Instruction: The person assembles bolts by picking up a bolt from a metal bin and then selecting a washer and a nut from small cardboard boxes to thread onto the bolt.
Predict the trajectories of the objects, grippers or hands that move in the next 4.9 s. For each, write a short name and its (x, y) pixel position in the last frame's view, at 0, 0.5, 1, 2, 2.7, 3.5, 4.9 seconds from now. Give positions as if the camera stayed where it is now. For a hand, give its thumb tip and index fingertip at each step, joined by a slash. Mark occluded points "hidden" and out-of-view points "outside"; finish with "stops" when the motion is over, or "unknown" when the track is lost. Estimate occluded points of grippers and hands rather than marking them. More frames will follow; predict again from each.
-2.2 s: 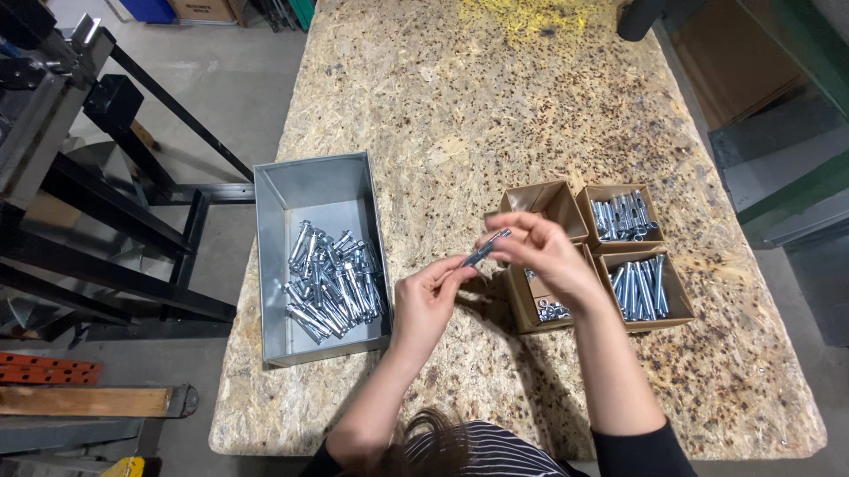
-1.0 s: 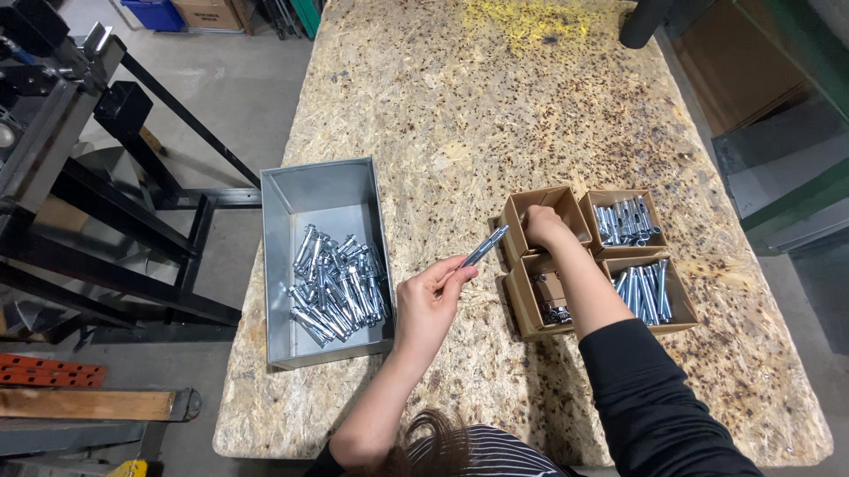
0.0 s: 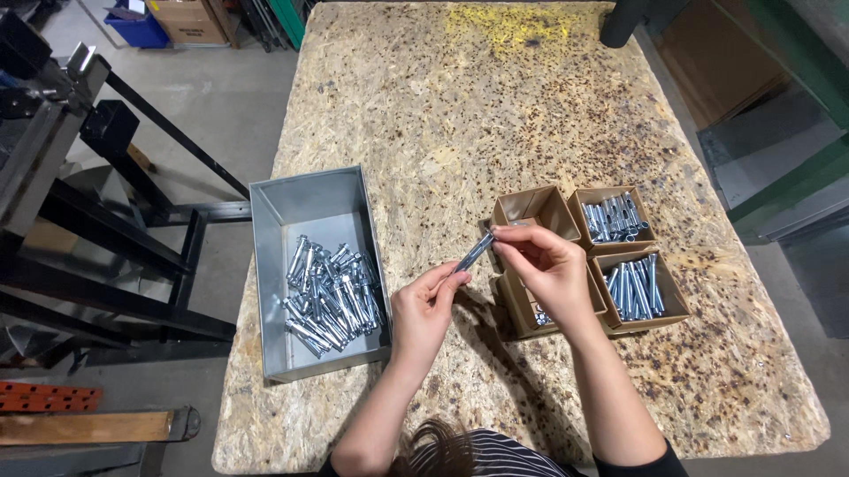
small steel hex nut: hidden hidden hidden (534, 228) (503, 245) (501, 246) (509, 254)
right hand: (497, 246)/(499, 231) (533, 307)/(545, 292) (537, 305)/(534, 302) (534, 249)/(531, 226) (502, 243)/(498, 235) (521, 249)/(516, 255) (508, 249)/(508, 253)

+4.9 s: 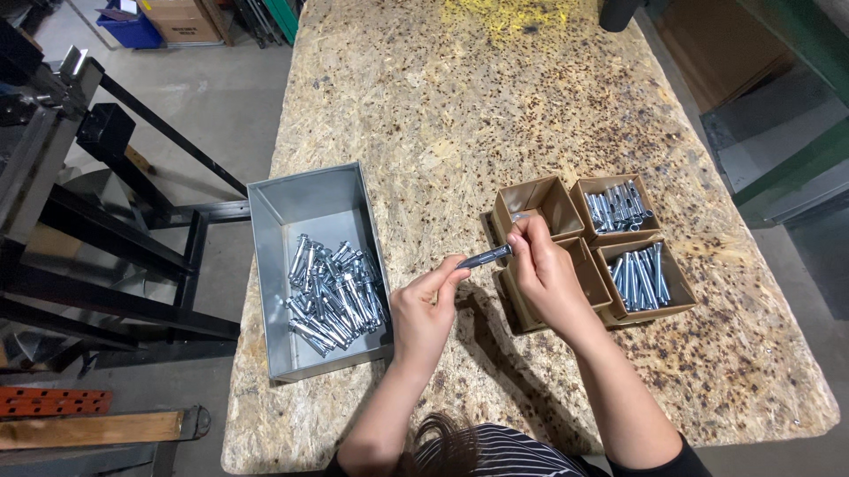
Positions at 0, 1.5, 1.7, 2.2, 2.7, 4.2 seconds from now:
left hand: (464, 277)/(463, 262) (337, 284)/(307, 291) (349, 261)/(325, 251) (465, 267)/(461, 248) (449, 268)/(446, 249) (454, 268)/(450, 256)
right hand: (511, 243)/(511, 247) (522, 269)/(513, 266) (564, 261)/(563, 258) (619, 283)/(641, 273) (622, 277)/(636, 273) (601, 212)/(608, 195)

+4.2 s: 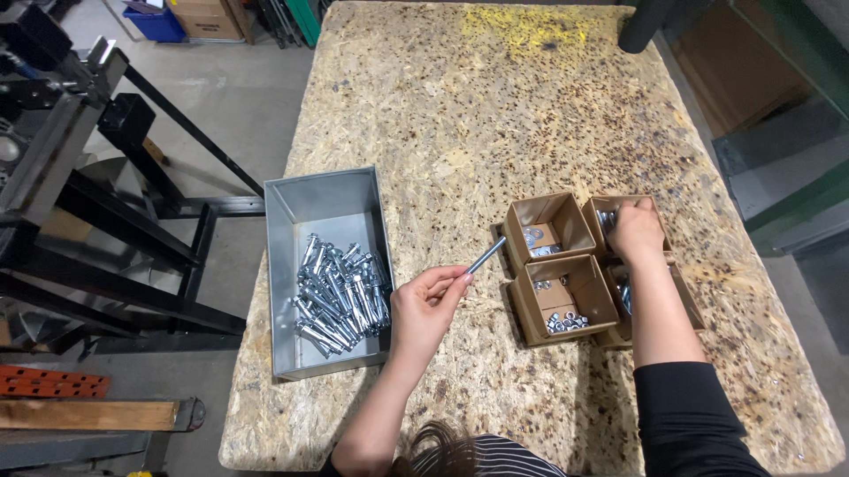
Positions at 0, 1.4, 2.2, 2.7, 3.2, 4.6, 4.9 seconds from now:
silver threaded bolt: (486, 256) hidden (485, 256) (503, 267) (497, 269) stops
silver metal sleeve: hidden hidden hidden (554, 241) (553, 239) (500, 269) (497, 269)
right hand: (615, 232)/(623, 215) (629, 218)/(633, 216) (618, 228)/(624, 226) (550, 242)/(552, 230) (549, 238)/(549, 231) (530, 251)/(537, 230) (532, 250)/(532, 229)

